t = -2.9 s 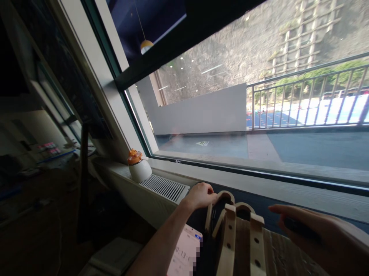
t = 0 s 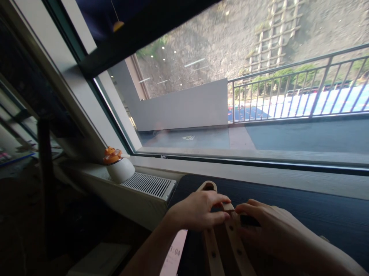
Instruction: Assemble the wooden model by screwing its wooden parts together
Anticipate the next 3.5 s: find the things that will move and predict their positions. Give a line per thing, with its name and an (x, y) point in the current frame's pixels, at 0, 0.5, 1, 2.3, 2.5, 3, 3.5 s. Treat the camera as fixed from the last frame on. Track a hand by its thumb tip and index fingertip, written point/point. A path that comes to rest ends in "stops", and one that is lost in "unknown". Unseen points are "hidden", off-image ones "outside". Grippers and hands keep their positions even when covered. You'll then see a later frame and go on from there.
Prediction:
curved wooden hook: hidden hidden hidden (281, 258) (276, 254) (272, 260) (288, 262)
black-handled screwdriver: (249, 220) (272, 213) hidden (275, 210) (268, 209) (269, 213) (280, 212)
wooden board with two attached hooks: (232, 247) (234, 239) (237, 241) (267, 267) (268, 264) (268, 259) (255, 259)
left hand: (229, 217)/(234, 202) (230, 219)/(233, 202) (221, 223)/(225, 203) (227, 219)/(228, 203) (221, 211)/(223, 201) (243, 230)/(247, 210) (241, 236)/(244, 210)
right hand: (240, 223)/(235, 216) (258, 213)/(257, 214) unknown

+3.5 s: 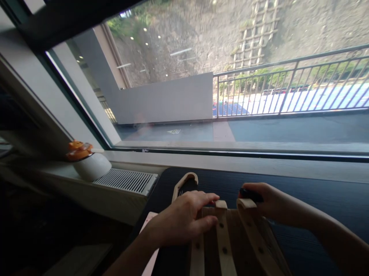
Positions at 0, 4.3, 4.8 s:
curved wooden hook: (255, 238) (249, 234) (249, 234)
black-handled screwdriver: (251, 195) (250, 206) (251, 204)
wooden board with two attached hooks: (226, 245) (226, 234) (226, 234)
right hand: (239, 207)/(243, 207) (257, 213)/(256, 217) (251, 207)/(254, 213)

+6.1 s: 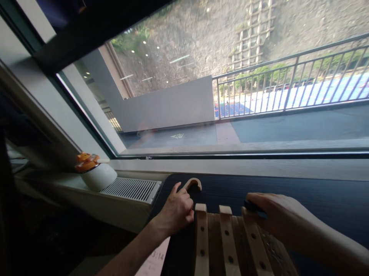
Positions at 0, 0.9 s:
left hand: (191, 210)/(191, 212) (191, 248)/(200, 251)

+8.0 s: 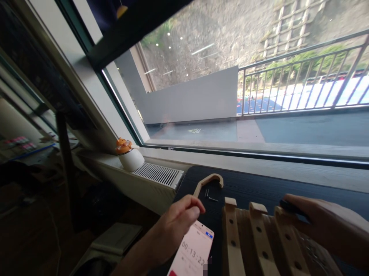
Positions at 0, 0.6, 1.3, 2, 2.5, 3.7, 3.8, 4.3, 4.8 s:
curved wooden hook: (290, 245) (295, 261) (291, 251) (317, 257) (300, 251) (302, 262) (302, 262) (300, 260) (300, 259)
black-handled screwdriver: (294, 210) (293, 212) (291, 212) (310, 216) (299, 217) (292, 213) (292, 213) (292, 211) (289, 207)
wooden board with two attached hooks: (264, 247) (264, 247) (264, 247) (271, 245) (273, 243) (249, 212) stops
left hand: (199, 212)/(205, 219) (278, 211)/(300, 210) (272, 216)/(298, 210) (259, 209)/(275, 205) (271, 210)/(288, 211) (297, 240)/(298, 252) (299, 242)/(297, 252) (291, 235)/(291, 244) (286, 236)/(293, 243)
right hand: (285, 212)/(287, 215) (291, 216)/(294, 222) (289, 215)/(296, 222) (310, 223)/(315, 228) (300, 222)/(306, 229) (296, 222)/(302, 223) (296, 222)/(302, 223) (291, 216)/(300, 221) (284, 213)/(283, 213)

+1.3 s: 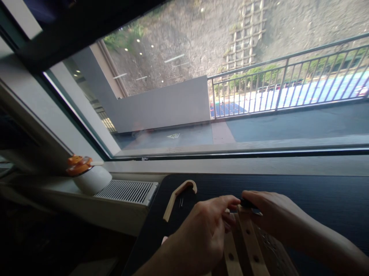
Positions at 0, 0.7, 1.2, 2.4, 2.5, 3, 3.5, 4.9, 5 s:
curved wooden hook: (251, 243) (269, 242) (257, 241) (259, 252) (259, 252) (258, 250) (258, 249) (258, 245) (258, 245)
black-handled screwdriver: (250, 205) (262, 206) (255, 208) (250, 206) (250, 206) (250, 204) (248, 201) (265, 188) (277, 177)
wooden board with two attached hooks: (235, 253) (234, 243) (235, 242) (218, 214) stops
left hand: (230, 216)/(248, 205) (220, 212)/(233, 204) (228, 212)/(241, 208) (253, 232)/(255, 243) (254, 233)/(254, 243) (249, 228)/(250, 237) (246, 230)/(251, 236) (244, 228)/(251, 234) unknown
right hand: (248, 208)/(253, 214) (263, 212)/(266, 216) (256, 213)/(260, 218) (253, 214)/(257, 214) (253, 214)/(257, 214) (249, 209)/(255, 212) (244, 208)/(244, 208) (254, 192)/(250, 192) (263, 184)/(262, 189)

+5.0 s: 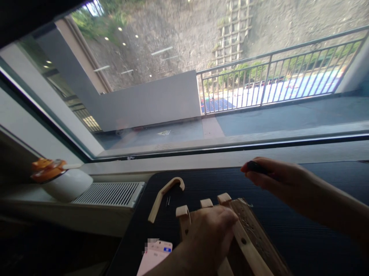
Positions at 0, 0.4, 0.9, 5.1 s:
black-handled screwdriver: (258, 169) (251, 188) (249, 193) (304, 183)
right hand: (245, 177)/(245, 182) (243, 192)/(244, 194) (240, 201)/(238, 202) (272, 189)/(263, 182)

